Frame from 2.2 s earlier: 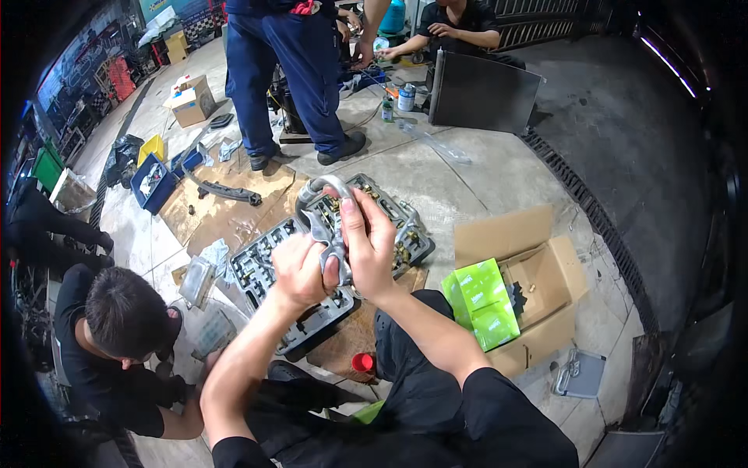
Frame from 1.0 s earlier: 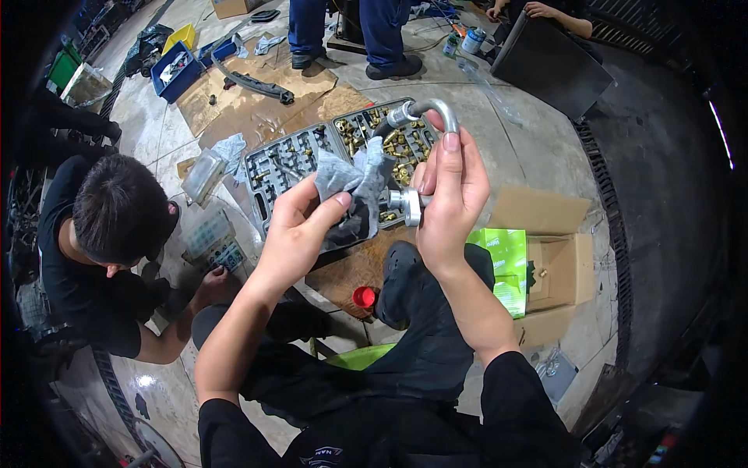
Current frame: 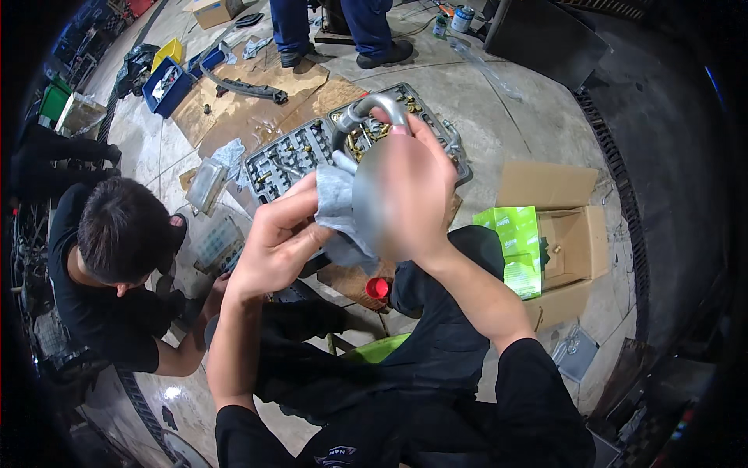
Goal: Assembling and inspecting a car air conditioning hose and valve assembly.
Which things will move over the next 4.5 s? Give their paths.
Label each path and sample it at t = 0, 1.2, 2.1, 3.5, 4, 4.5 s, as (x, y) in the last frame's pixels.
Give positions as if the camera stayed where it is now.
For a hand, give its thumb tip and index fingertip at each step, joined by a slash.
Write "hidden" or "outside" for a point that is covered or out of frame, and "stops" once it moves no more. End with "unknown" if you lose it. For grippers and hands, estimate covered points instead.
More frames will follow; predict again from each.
black AC hose with aluminium end fittings: (341, 131) (327, 143) (342, 136) (344, 138) (348, 128) (316, 156)
grey-blue cleaning rag: (339, 213) (339, 193) (342, 198) (344, 211) (356, 248) (347, 208)
left hand: (331, 229)/(354, 200) (347, 237)/(343, 208) (347, 234)/(334, 189) (335, 225)/(324, 223) (339, 205)/(337, 210) (342, 247)/(340, 228)
right hand: (395, 130)/(372, 116) (367, 148)/(352, 140) (365, 154)/(352, 136) (365, 159)/(361, 138) (366, 158)/(365, 133) (364, 151)/(345, 144)

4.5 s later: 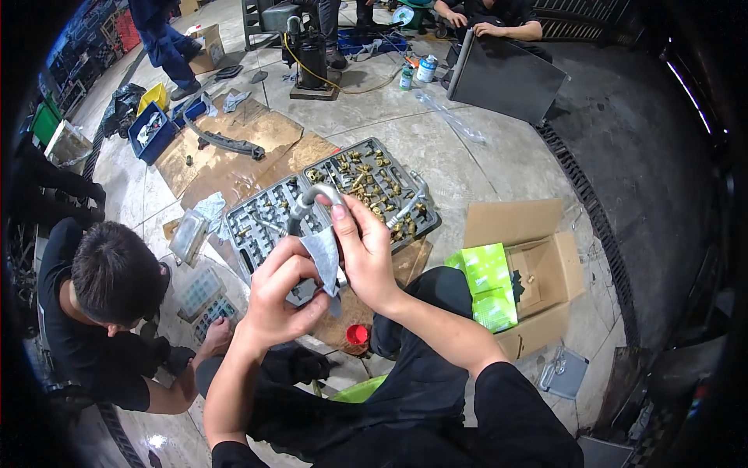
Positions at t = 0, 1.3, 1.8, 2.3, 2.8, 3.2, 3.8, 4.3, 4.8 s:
black AC hose with aluminium end fittings: (297, 214) (305, 211) (310, 206) (315, 200) (294, 218) (309, 206) (302, 210) (308, 206) (321, 195)
grey-blue cleaning rag: (324, 257) (327, 280) (336, 293) (325, 241) (316, 265) (316, 261) (320, 268) (303, 241) (337, 246)
left hand: (322, 290)/(319, 274) (312, 263)/(317, 243) (317, 265)/(322, 249) (322, 278)/(324, 259) (317, 290)/(309, 266) (310, 276)/(301, 268) (301, 251)/(300, 237) (280, 224)/(285, 219) (324, 292)/(322, 280)
right hand: (336, 209)/(320, 203) (328, 216)/(322, 205) (333, 214)/(330, 198) (342, 203)/(334, 192) (325, 219)/(316, 209) (326, 224)/(325, 206) (350, 201)/(335, 195) (365, 192)/(347, 182) (364, 193)/(354, 181)

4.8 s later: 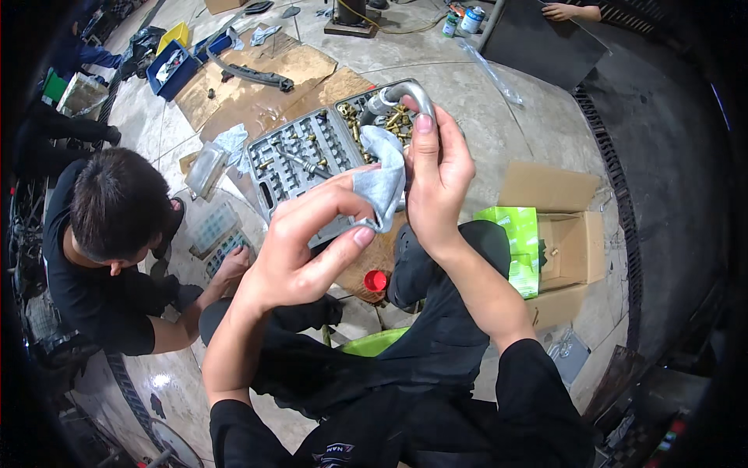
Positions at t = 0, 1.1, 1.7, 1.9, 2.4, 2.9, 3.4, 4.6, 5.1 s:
black AC hose with aluminium end fittings: (367, 117) (352, 129) (319, 150) (319, 150) (336, 138) (322, 145) (334, 157) (350, 142) (330, 150)
grey-blue cleaning rag: (383, 178) (370, 203) (372, 216) (375, 212) (370, 232) (381, 201) (393, 186) (386, 200) (350, 207)
left hand: (362, 232)/(361, 218) (370, 216)/(361, 186) (364, 235)/(364, 209) (366, 223)/(362, 204) (363, 190)/(357, 190) (384, 194)/(375, 172) (383, 211)/(374, 193) (384, 197)/(382, 181) (337, 146)/(341, 151)
right hand: (421, 120)/(407, 106) (400, 134)/(388, 119) (391, 144)/(375, 127) (398, 144)/(387, 126) (396, 151)/(385, 127) (421, 127)/(409, 106) (423, 122)/(402, 109) (424, 121)/(401, 111) (389, 129)/(376, 107)

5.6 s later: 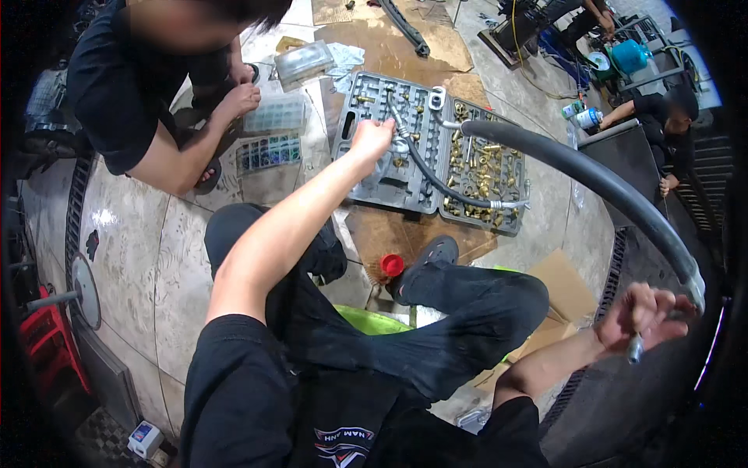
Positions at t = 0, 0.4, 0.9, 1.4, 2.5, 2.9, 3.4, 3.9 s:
black AC hose with aluminium end fittings: (590, 173) (605, 181) (553, 185) (544, 127) (563, 144) (565, 143) (554, 148) (553, 160)
grey-blue cleaning rag: (388, 152) (443, 204) (452, 280) (466, 234) (494, 272) (483, 250) (500, 281) (506, 270)
left hand: (395, 119)/(396, 130) (452, 159)/(457, 190) (502, 244)/(464, 277) (487, 198)/(470, 214) (494, 284)/(486, 258) (488, 250)/(466, 251) (493, 279)/(482, 269) (489, 271)/(514, 249)
right hand: (685, 320)/(694, 285) (676, 283)/(675, 262) (615, 236)/(605, 219) (542, 163)/(506, 159) (564, 184)/(532, 172) (549, 181)/(528, 180) (562, 179)/(529, 181) (561, 172)/(529, 175)

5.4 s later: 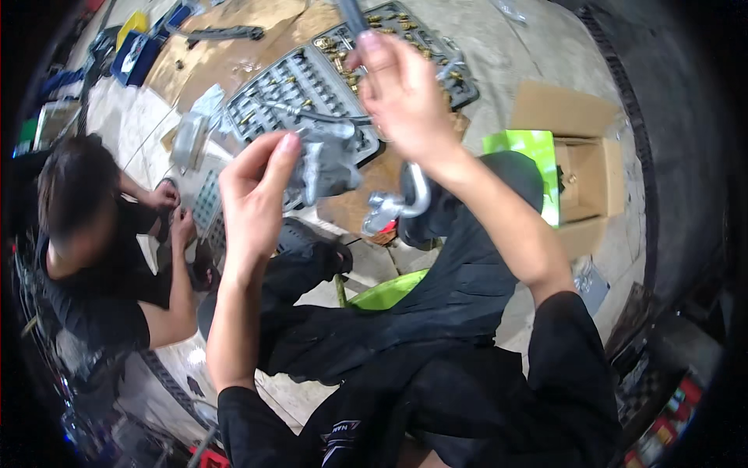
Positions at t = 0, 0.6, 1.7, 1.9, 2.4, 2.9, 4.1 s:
black AC hose with aluminium end fittings: (353, 18) outside (369, 17) (345, 26) (284, 64) (269, 43) outside
grey-blue cleaning rag: (323, 164) (331, 166) (419, 200) (419, 205) (408, 233) (378, 239) (361, 204)
left hand: (289, 142)/(295, 138) (268, 140)/(294, 152) (396, 225)/(383, 200) (399, 220)/(372, 213) (396, 242)/(373, 241) (380, 205)/(370, 220) (292, 243)/(281, 222)
right hand: (365, 39)/(353, 76) (460, 8)/(398, 69) (394, 10)/(374, 71) (356, 33)/(359, 88) (300, 84)/(325, 138) (293, 108)/(326, 126) (371, 33)/(385, 70)

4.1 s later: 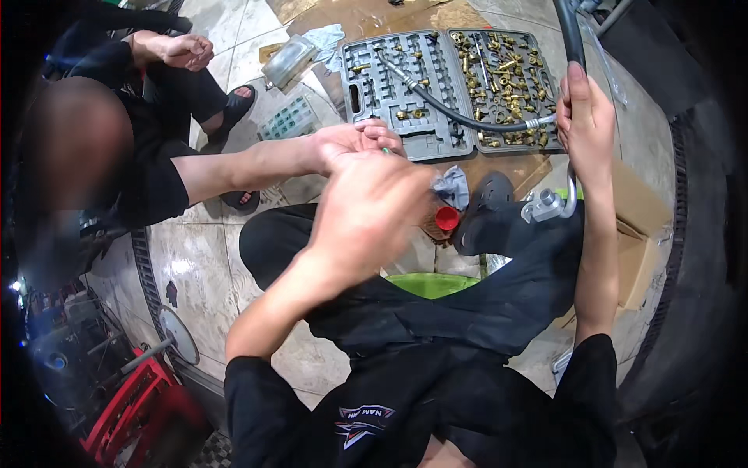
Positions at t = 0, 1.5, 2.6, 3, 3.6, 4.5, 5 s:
black AC hose with aluminium end fittings: (570, 33) (503, 42) (459, 28) (458, 28) (447, 24) (418, 16) (405, 20)
left hand: (422, 189)/(431, 164) (455, 201)/(482, 193) (458, 184)/(470, 162) (462, 183)/(472, 161) (459, 191)/(471, 166) (451, 199)/(453, 198) (474, 184)/(463, 201)
right hand: (573, 66)/(560, 96) (512, 53)/(492, 92) (461, 48)/(456, 92) (460, 48)/(455, 93) (457, 46)/(452, 80) (440, 44)/(438, 82) (437, 58)/(438, 94)

